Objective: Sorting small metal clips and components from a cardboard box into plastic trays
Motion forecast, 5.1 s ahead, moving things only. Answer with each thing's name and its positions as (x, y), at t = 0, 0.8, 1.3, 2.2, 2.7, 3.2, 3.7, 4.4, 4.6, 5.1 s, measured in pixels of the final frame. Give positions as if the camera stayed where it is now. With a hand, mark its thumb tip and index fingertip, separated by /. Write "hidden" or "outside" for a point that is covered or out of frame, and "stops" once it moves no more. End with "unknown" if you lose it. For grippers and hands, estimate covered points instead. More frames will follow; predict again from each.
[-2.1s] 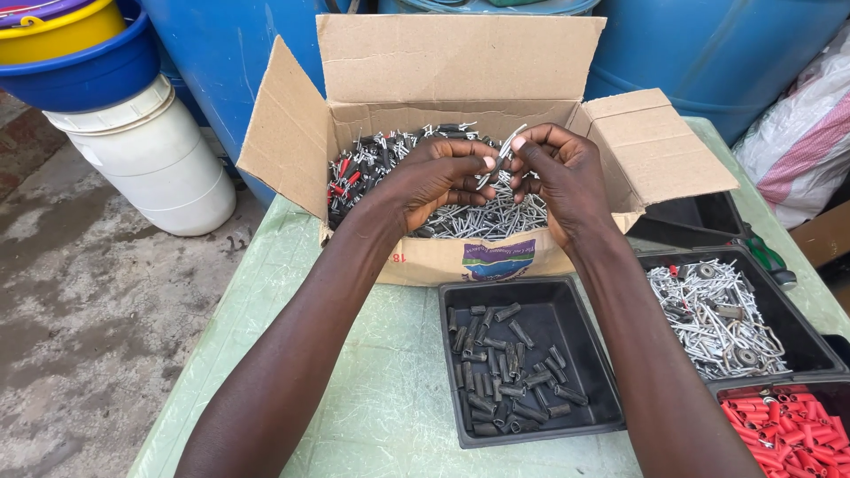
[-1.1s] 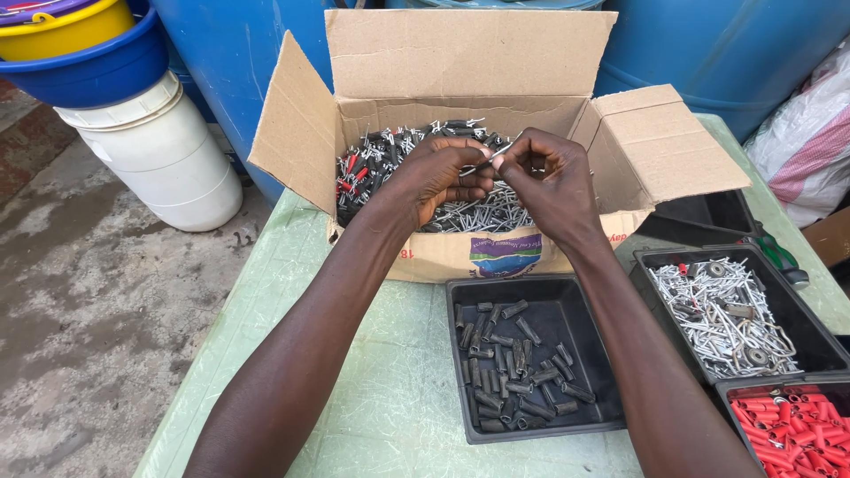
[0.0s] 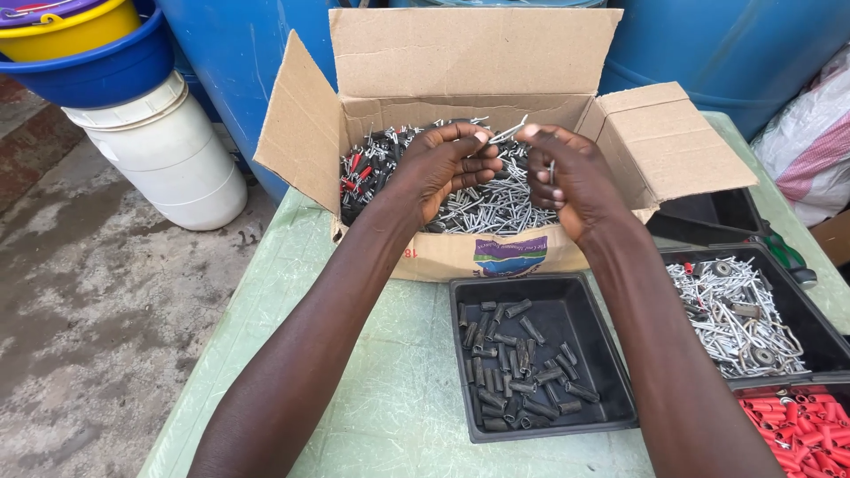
bunch of silver wire pins: (506, 134) (554, 130) (568, 158) hidden hidden hidden hidden hidden hidden hidden
left hand: (484, 140)/(493, 135) (485, 144)/(482, 142) (491, 139)/(500, 128) (476, 130)/(482, 128) (508, 151)/(511, 147) (441, 105)/(445, 101) (438, 115)/(447, 103) (509, 150)/(514, 132) (504, 146)/(506, 128) (511, 151)/(512, 132)
right hand: (530, 134)/(519, 137) (576, 117)/(561, 123) (577, 127)/(556, 133) (542, 162)/(536, 150) (513, 156)/(502, 138) (538, 267)/(517, 259) (439, 190)/(440, 189) (524, 149)/(526, 145) (526, 159)/(525, 145) (516, 154)/(516, 153)

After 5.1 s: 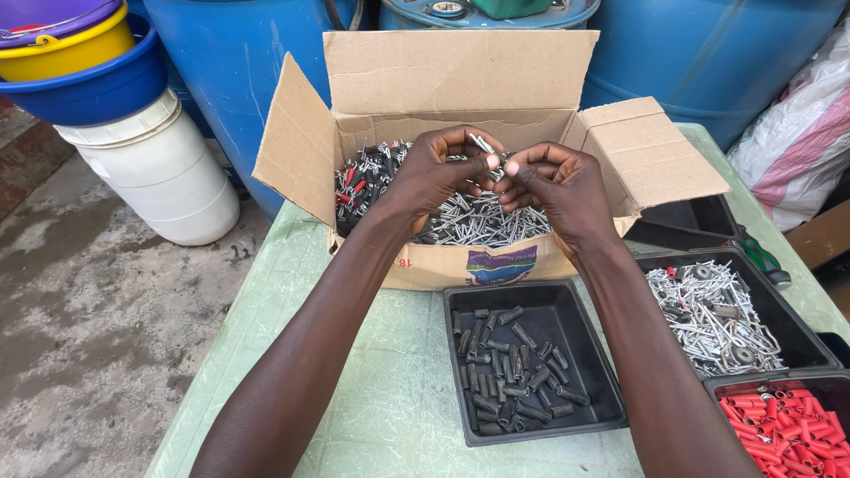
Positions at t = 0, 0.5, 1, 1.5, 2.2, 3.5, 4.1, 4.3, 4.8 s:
bunch of silver wire pins: (486, 149) (502, 149) (514, 159) (507, 171) (504, 153) (500, 161) (526, 154) (533, 154) (561, 165)
left hand: (500, 163)/(501, 146) (497, 168)/(511, 159) (506, 173)/(519, 166) (501, 184)/(509, 186) (495, 172)/(503, 167) (495, 179)/(507, 176) (493, 184)/(506, 182) (503, 186)/(511, 178) (487, 172)/(499, 166)
right hand: (505, 166)/(505, 165) (509, 161)/(508, 151) (517, 159)/(513, 161) (512, 164)/(509, 152) (552, 156)/(542, 145) (498, 166)/(499, 161) (522, 148)/(525, 149) (518, 152)/(520, 156) (568, 137)/(556, 141)

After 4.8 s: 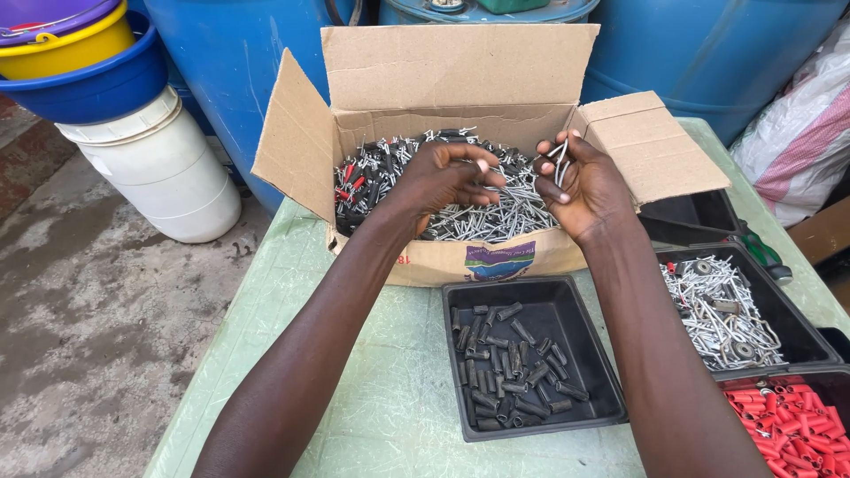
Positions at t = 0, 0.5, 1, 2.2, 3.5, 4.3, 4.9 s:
bunch of silver wire pins: hidden hidden hidden (464, 165) (483, 157) (470, 150) (503, 190)
black plastic sleeve: hidden hidden hidden (467, 154) (438, 154) hidden hidden
left hand: (485, 168)/(498, 162) (455, 136)/(468, 131) (480, 143)/(491, 134) (464, 151)/(472, 145) (432, 128)/(440, 128) (466, 144)/(473, 142) (493, 190)/(496, 188)
right hand: (568, 133)/(555, 137) (557, 100)/(523, 118) (476, 173)/(481, 150) (472, 173)/(464, 155) (480, 170)/(471, 186) (501, 170)/(490, 146) (488, 169)/(476, 177)

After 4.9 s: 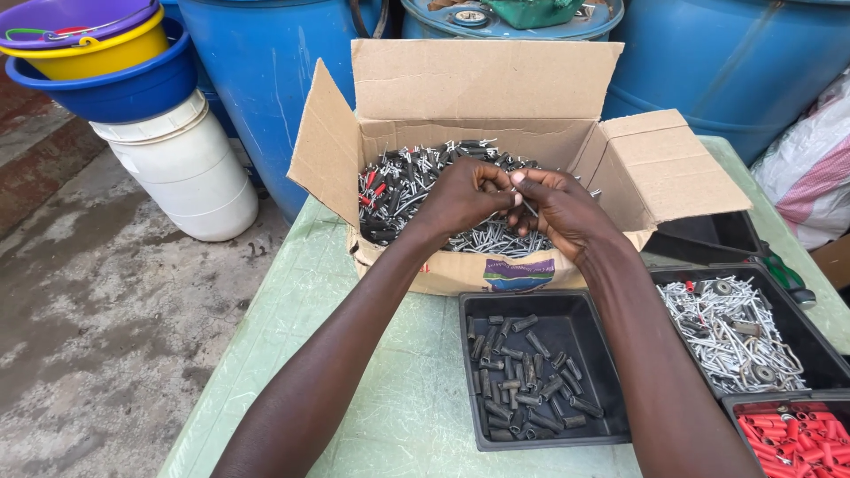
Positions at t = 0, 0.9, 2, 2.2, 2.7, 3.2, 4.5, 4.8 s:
bunch of silver wire pins: (526, 200) (553, 146) hidden hidden hidden hidden hidden hidden
bunch of silver wire pins: hidden hidden hidden hidden hidden (519, 186) (541, 190) (545, 196)
black plastic sleeve: hidden hidden hidden hidden hidden (534, 191) (520, 186) (516, 188)
left hand: (516, 200)/(520, 198) (465, 154)/(456, 128) (431, 111)/(444, 107) (419, 110)/(430, 110) (459, 136)/(468, 127) (533, 201)/(549, 183) (517, 200)/(529, 185) (519, 199)/(534, 185)
right hand: (512, 179)/(499, 187) (554, 156)/(542, 151) (568, 313)/(546, 297) (511, 201)/(501, 193) (514, 189)/(506, 191) (545, 206)/(543, 199) (560, 191)/(549, 179) (566, 194)/(552, 188)

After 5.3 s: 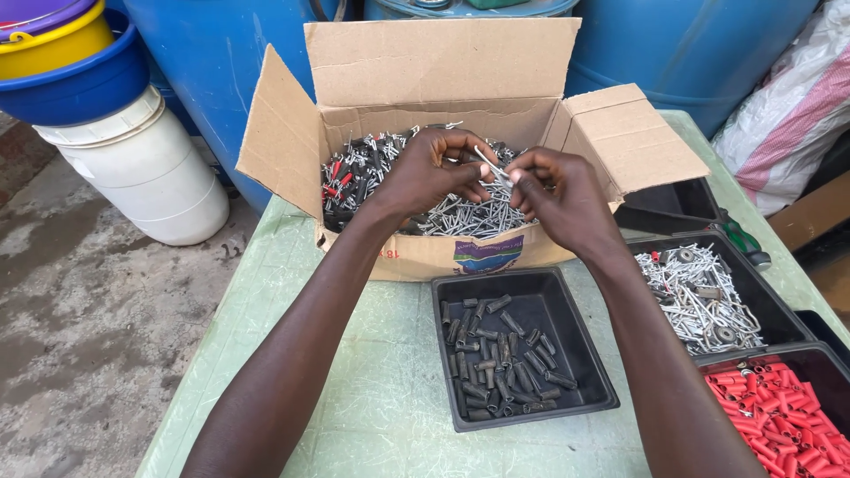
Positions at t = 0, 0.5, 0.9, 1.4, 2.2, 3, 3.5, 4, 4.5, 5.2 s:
bunch of silver wire pins: (493, 165) (507, 171) (531, 143) hidden hidden hidden hidden hidden hidden hidden
black plastic sleeve: hidden hidden hidden hidden hidden hidden (469, 178) (455, 148) (440, 156) hidden
bent silver wire pin: hidden hidden hidden hidden hidden hidden hidden (467, 164) (463, 175) (523, 294)
bent silver wire pin: hidden hidden hidden hidden hidden hidden hidden hidden (458, 178) (511, 318)
left hand: (488, 172)/(499, 159) (471, 145)/(474, 145) (451, 128)/(460, 148) (478, 160)/(489, 122) (412, 170)/(431, 182) (399, 198)/(424, 206) (453, 177)/(462, 166) (454, 148)/(461, 131) (450, 150)/(454, 137) (437, 138)/(438, 155)
right hand: (520, 174)/(507, 173) (519, 183)/(507, 192) (536, 165)/(525, 170) (531, 154)/(522, 122) (532, 254)/(534, 284) (544, 236)/(504, 216) (484, 186)/(469, 170) (467, 178)/(455, 180) (476, 188)/(460, 191) (531, 253)/(502, 255)

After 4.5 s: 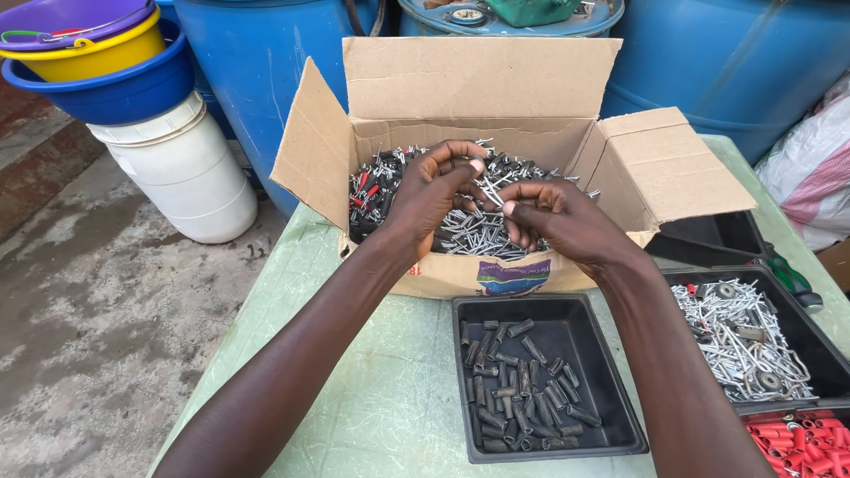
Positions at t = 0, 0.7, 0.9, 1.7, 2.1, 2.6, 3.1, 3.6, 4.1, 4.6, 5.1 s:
black plastic sleeve: (471, 173) hidden hidden hidden (550, 187) hidden hidden hidden hidden hidden hidden
bent silver wire pin: (493, 193) (550, 320) (552, 338) (552, 338) (552, 338) (552, 338) (522, 316) (507, 331) (568, 165) hidden hidden
bent silver wire pin: (487, 195) (536, 344) (514, 343) (514, 343) (514, 343) (514, 343) (514, 343) (509, 337) (588, 202) hidden hidden
left hand: (482, 167)/(487, 154) (470, 154)/(469, 171) (486, 161)/(491, 157) (489, 187)/(496, 172) (488, 206)/(498, 202) (499, 226)/(507, 224) (495, 227)/(503, 224) (492, 223)/(504, 224) (441, 170)/(445, 150) (433, 216)/(423, 192) (434, 217)/(428, 185)
right hand: (507, 207)/(490, 209) (564, 280)/(531, 279) (528, 218)/(517, 188) (533, 182)/(526, 178) (563, 184)/(540, 214) (557, 329)/(550, 325) (531, 335)/(529, 338) (512, 349)/(523, 342) (572, 161)/(558, 179) (492, 176)/(484, 165) (463, 166)/(470, 159)

